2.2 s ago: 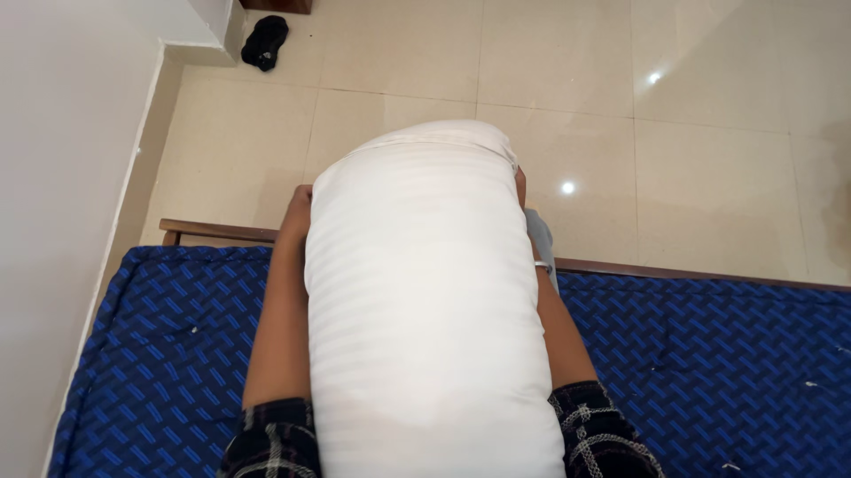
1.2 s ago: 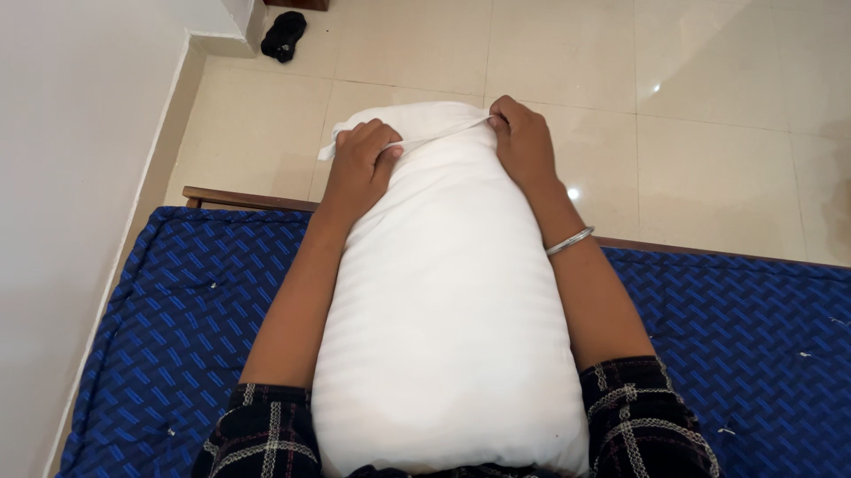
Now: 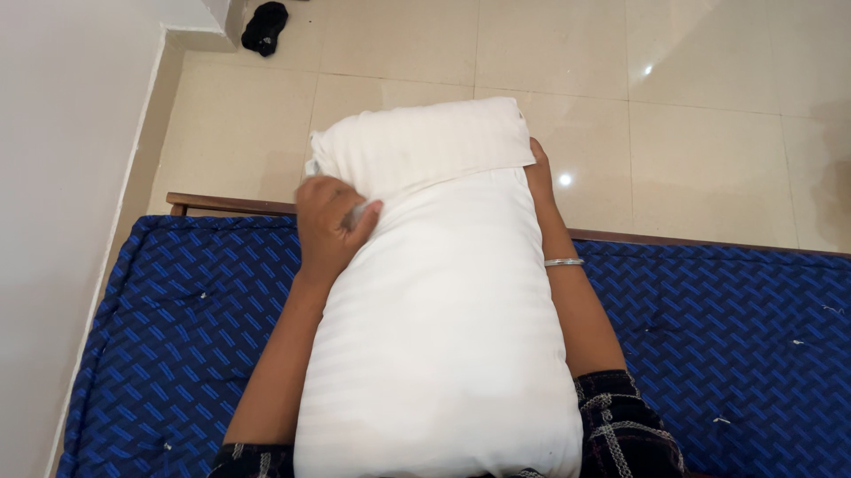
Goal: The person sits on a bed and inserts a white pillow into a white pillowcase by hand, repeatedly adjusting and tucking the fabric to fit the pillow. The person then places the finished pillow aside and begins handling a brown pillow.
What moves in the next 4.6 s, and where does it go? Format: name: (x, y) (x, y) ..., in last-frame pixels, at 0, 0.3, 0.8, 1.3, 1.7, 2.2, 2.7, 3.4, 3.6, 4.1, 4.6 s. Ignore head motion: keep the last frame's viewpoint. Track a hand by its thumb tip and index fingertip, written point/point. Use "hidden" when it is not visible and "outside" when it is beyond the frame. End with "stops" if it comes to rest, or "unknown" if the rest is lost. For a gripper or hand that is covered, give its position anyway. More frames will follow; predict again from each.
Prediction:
white striped pillow: (439, 289) (443, 286) (435, 226) (409, 230) (395, 213) (396, 199) (375, 235) (338, 185) (342, 188) stops
off-white pillowcase: (425, 143) (450, 118) (520, 53) (504, 65) (497, 73) (497, 52) (567, 58) (528, 123) (510, 112) (489, 116) (476, 118)
left hand: (382, 206)/(364, 209) (377, 260)/(336, 213) (390, 118)/(383, 113) (405, 175)/(407, 98) (364, 134)/(394, 104) (361, 125)/(399, 103) (355, 146)/(399, 124) (441, 109)/(455, 95) (417, 110)/(429, 91) (385, 95)/(382, 76) (367, 95)/(370, 72)
right hand: (514, 146)/(513, 135) (548, 139)/(526, 144) (579, 93)/(581, 60) (549, 103)/(559, 117) (561, 111)/(575, 116) (545, 110)/(527, 106) (590, 86)/(619, 50) (447, 121)/(455, 103) (501, 146)/(508, 128) (517, 218)/(521, 201) (489, 197)/(507, 207)

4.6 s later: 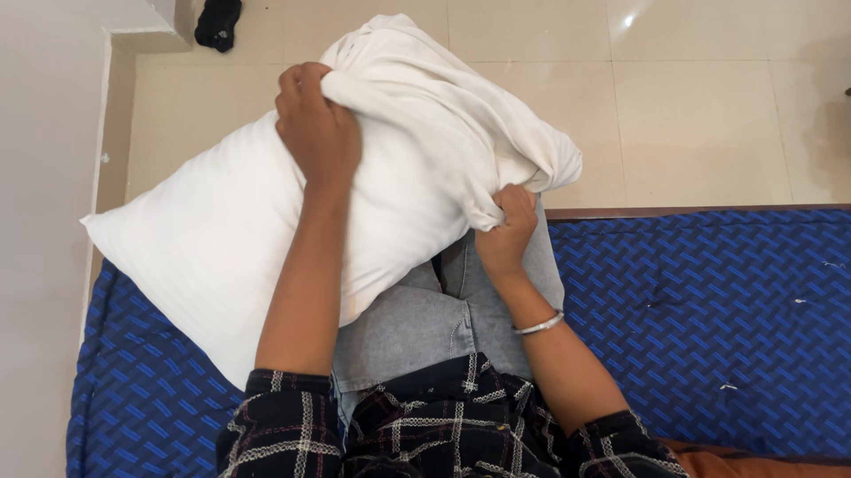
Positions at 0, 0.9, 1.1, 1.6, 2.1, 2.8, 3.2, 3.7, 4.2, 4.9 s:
white striped pillow: (319, 199) (314, 207) (311, 205) (334, 236) (324, 273) (317, 243) (308, 237) (255, 245) (286, 273) (316, 250)
off-white pillowcase: (452, 113) (435, 115) (421, 113) (419, 77) (389, 103) (372, 83) (377, 100) (426, 15) (472, 114) (404, 100)
left hand: (330, 98)/(330, 73) (311, 113)/(269, 91) (286, 126)/(245, 128) (251, 116)/(234, 145) (401, 249)/(353, 148) (313, 190)/(304, 138) (280, 165)/(284, 120) (193, 102)/(198, 48) (247, 160)/(211, 96) (317, 172)/(322, 152)
right hand: (475, 195)/(495, 204) (437, 236)/(456, 217) (426, 231)/(448, 209) (483, 141)/(497, 139) (411, 141)/(425, 139) (429, 151)/(452, 133) (372, 213)/(375, 183) (421, 114)/(482, 27) (363, 150)/(358, 139) (452, 144)/(468, 120)

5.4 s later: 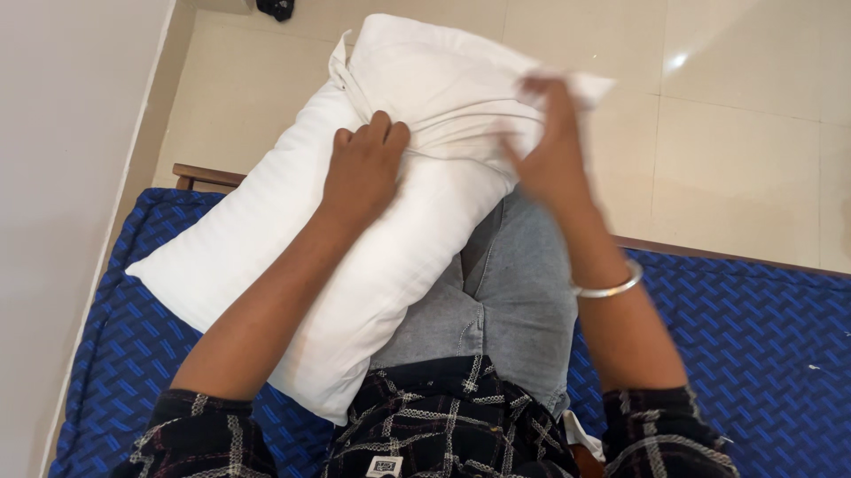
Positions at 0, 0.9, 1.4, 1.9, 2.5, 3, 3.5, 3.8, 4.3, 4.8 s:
white striped pillow: (346, 219) (352, 223) (357, 227) (371, 231) (347, 198) (364, 205) (321, 167) (360, 162) (360, 204) (385, 197)
off-white pillowcase: (452, 86) (447, 111) (435, 86) (454, 102) (486, 139) (480, 136) (491, 108) (587, 80) (589, 140) (536, 175)
left hand: (390, 164)/(400, 144) (376, 144)/(359, 113) (343, 164)/(309, 169) (381, 194)/(364, 144) (462, 225)/(475, 175) (296, 146)/(292, 114) (323, 119)/(291, 128) (425, 232)/(430, 229) (451, 225)/(484, 126) (488, 236)/(521, 202)
right hand: (495, 133)/(527, 88) (502, 198)/(511, 208) (480, 150)/(477, 165) (443, 159)/(470, 154) (416, 223)/(426, 222) (458, 220)/(467, 211) (544, 162)/(564, 164) (544, 115)/(615, 87) (550, 128)/(598, 127) (464, 212)/(472, 188)

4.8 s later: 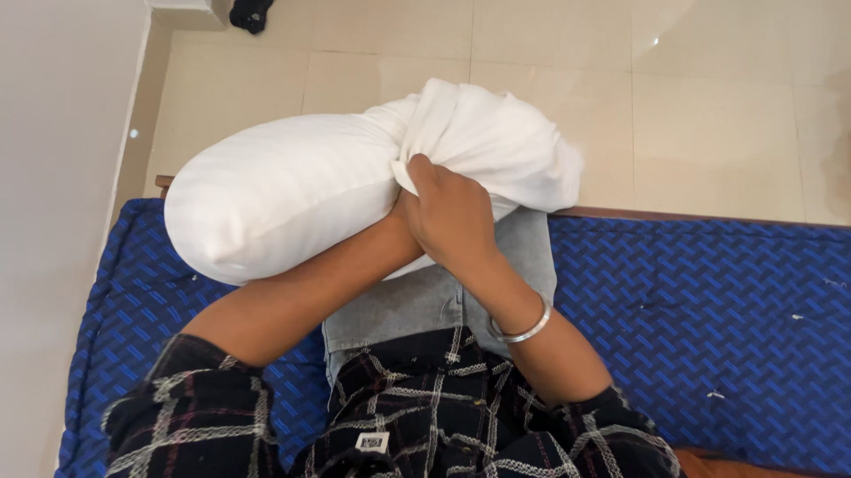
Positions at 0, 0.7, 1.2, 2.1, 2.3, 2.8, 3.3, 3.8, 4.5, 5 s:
white striped pillow: (346, 179) (346, 196) (362, 160) (392, 229) (392, 221) (384, 211) (373, 214) (364, 211) (405, 193) (353, 195)
off-white pillowcase: (485, 143) (497, 122) (530, 71) (523, 120) (487, 143) (466, 142) (414, 131) (388, 134) (455, 51) (370, 50)
left hand: (451, 210)/(480, 175) (309, 252)/(274, 186) (340, 290)/(357, 272) (425, 155)/(401, 98) (418, 111)/(373, 78) (347, 80)/(383, 60) (295, 160)/(313, 148) (262, 168)/(271, 157) (333, 127)/(334, 130) (351, 105)/(353, 87)
right hand: (421, 185)/(427, 162) (447, 147)/(452, 140) (466, 149)/(524, 117) (473, 128)/(500, 111) (382, 197)/(380, 172) (386, 237)/(384, 198) (465, 242)/(476, 226) (416, 264)/(421, 243) (400, 142)/(387, 117) (253, 233)/(257, 221)

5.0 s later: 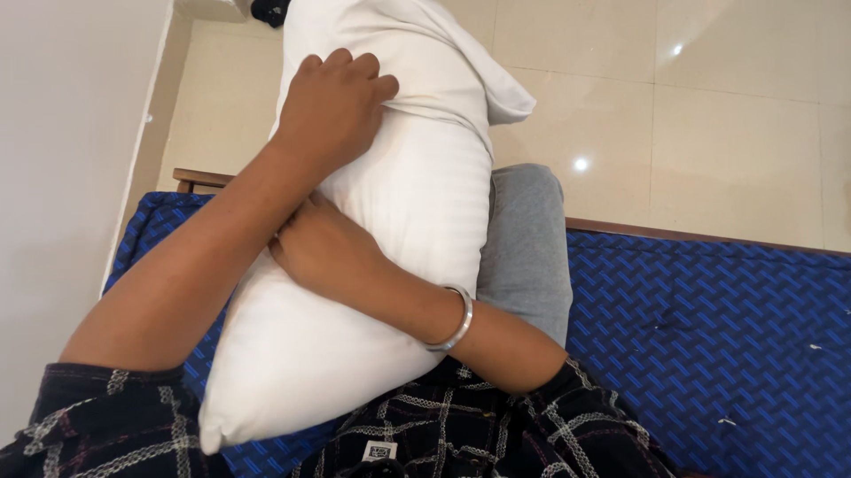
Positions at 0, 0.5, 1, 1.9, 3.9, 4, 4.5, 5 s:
white striped pillow: (379, 206) (347, 216) (363, 219) (448, 230) (434, 215) (436, 218) (438, 208) (450, 220)
off-white pillowcase: (406, 60) (344, 80) (340, 91) (491, 111) (449, 95) (440, 90) (443, 85) (477, 92)
left hand: (382, 115)/(385, 96) (327, 222)/(328, 190) (338, 243)/(318, 198) (467, 182)/(486, 154) (435, 191)/(426, 186) (422, 174)/(409, 177) (445, 181)/(445, 186) (458, 182)/(469, 145)
right hand: (277, 240)/(281, 227) (317, 206)/(315, 172) (452, 143)/(449, 103) (497, 226)/(500, 209) (548, 75)/(559, 16) (500, 192)/(500, 118) (545, 120)/(561, 111) (494, 188)/(511, 175)

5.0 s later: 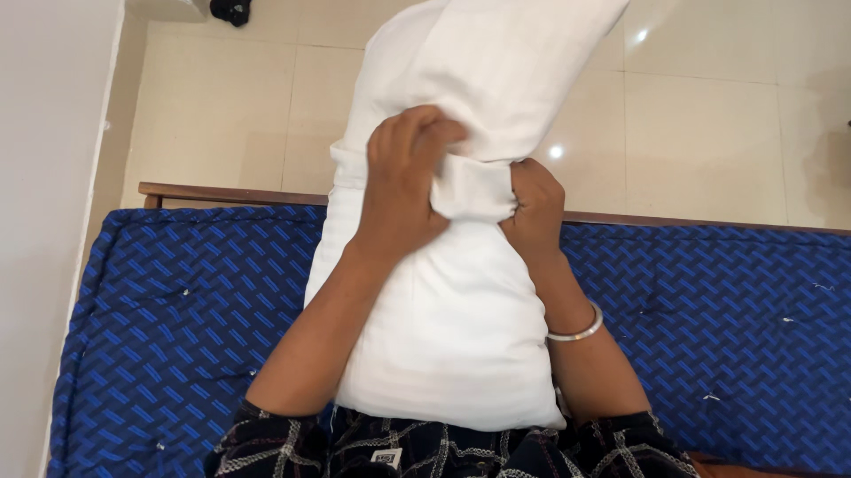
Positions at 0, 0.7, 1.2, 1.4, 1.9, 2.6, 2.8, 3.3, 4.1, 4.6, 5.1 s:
white striped pillow: (439, 226) (428, 219) (440, 220) (447, 230) (446, 234) (437, 232) (429, 223) (445, 228) (441, 239) (437, 244) (440, 231)
off-white pillowcase: (459, 93) (451, 82) (444, 77) (455, 92) (447, 100) (440, 101) (445, 108) (456, 117) (435, 112) (434, 145) (438, 129)
left hand: (446, 188)/(455, 151) (419, 51)/(420, 46) (321, 28)/(315, 46) (359, 54)/(335, 73) (315, 69)/(318, 87) (507, 259)/(500, 204) (491, 228)/(477, 201) (495, 242)/(495, 219) (373, 171)/(378, 165) (404, 282)/(404, 271) (320, 180)/(309, 146)
right hand: (481, 189)/(497, 175) (526, 56)/(498, 65) (565, 67)/(548, 85) (556, 69)/(535, 74) (566, 105)/(550, 131) (533, 151)/(530, 125) (497, 223)/(493, 209) (544, 209)/(553, 193) (454, 246)/(474, 186) (437, 241)/(431, 226) (476, 209)/(467, 195)

